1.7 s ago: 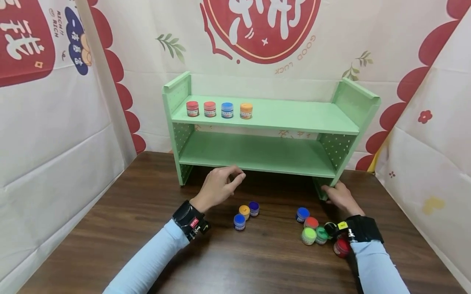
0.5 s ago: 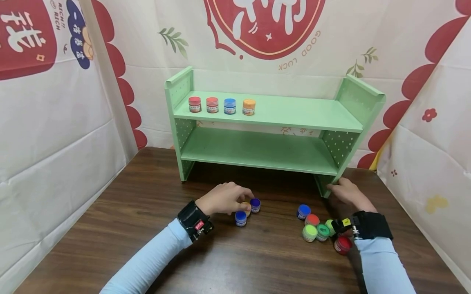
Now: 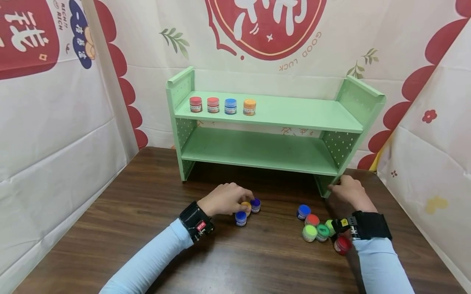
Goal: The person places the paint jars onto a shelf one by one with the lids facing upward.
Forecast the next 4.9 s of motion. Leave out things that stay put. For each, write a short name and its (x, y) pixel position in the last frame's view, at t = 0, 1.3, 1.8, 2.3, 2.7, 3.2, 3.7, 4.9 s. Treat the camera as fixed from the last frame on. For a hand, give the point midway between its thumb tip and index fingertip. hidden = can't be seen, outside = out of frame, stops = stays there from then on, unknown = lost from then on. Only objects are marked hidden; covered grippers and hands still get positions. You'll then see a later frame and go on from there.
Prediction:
orange paint jar: (246, 208) (237, 199) (236, 199) (236, 198) (236, 196) (238, 195) (242, 193) (242, 193)
left hand: (260, 206) (248, 198) (247, 198) (247, 198) (246, 194) (249, 194) (253, 192) (253, 192)

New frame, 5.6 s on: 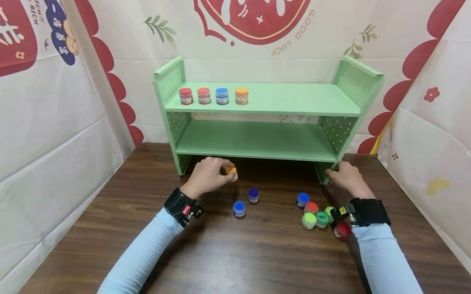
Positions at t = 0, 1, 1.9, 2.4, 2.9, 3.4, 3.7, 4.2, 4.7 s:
orange paint jar: (232, 173) (233, 175) (234, 176) (234, 176) (234, 178) (232, 175) (233, 173) (241, 159) (257, 102)
left hand: (243, 172) (244, 173) (244, 174) (245, 175) (244, 177) (243, 173) (244, 170) (251, 155) (268, 101)

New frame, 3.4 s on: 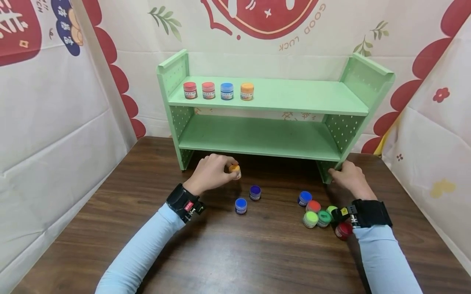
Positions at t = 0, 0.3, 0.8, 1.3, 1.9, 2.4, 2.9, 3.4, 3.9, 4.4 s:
orange paint jar: (235, 171) (236, 170) (244, 156) (263, 98) (269, 93) stops
purple paint jar: (255, 193) (255, 193) (255, 193) (255, 193) (255, 193) (255, 193) (255, 193) (256, 194) (252, 192) (240, 187)
left hand: (246, 170) (247, 167) (255, 152) (275, 97) (277, 91) (275, 125) (266, 191) (266, 194) (263, 193) (251, 187)

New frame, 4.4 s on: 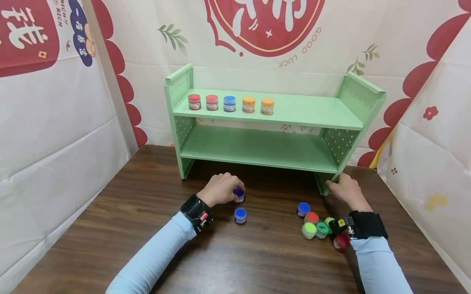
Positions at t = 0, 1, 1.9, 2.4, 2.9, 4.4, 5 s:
purple paint jar: (239, 195) (239, 191) (242, 185) (242, 184) (243, 185) (251, 180) (256, 178)
left hand: (250, 196) (250, 190) (253, 185) (254, 185) (254, 186) (262, 180) (267, 177)

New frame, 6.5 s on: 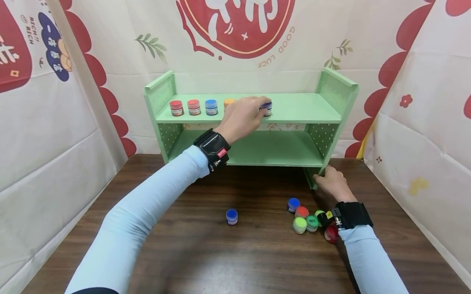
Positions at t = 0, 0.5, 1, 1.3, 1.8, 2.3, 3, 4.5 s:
left hand: (277, 107) (277, 111) (253, 165) (252, 174) (247, 201) (243, 216) (244, 213) (246, 207)

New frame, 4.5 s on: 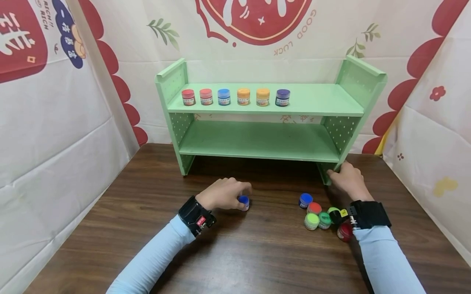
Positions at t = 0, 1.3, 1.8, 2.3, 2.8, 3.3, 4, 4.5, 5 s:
blue paint jar: (244, 203) (248, 197) (250, 198) (247, 193) (245, 190) (244, 189) (242, 183) (254, 172) (291, 115)
left hand: (257, 202) (259, 198) (260, 198) (258, 193) (257, 191) (255, 190) (254, 183) (267, 170) (302, 115)

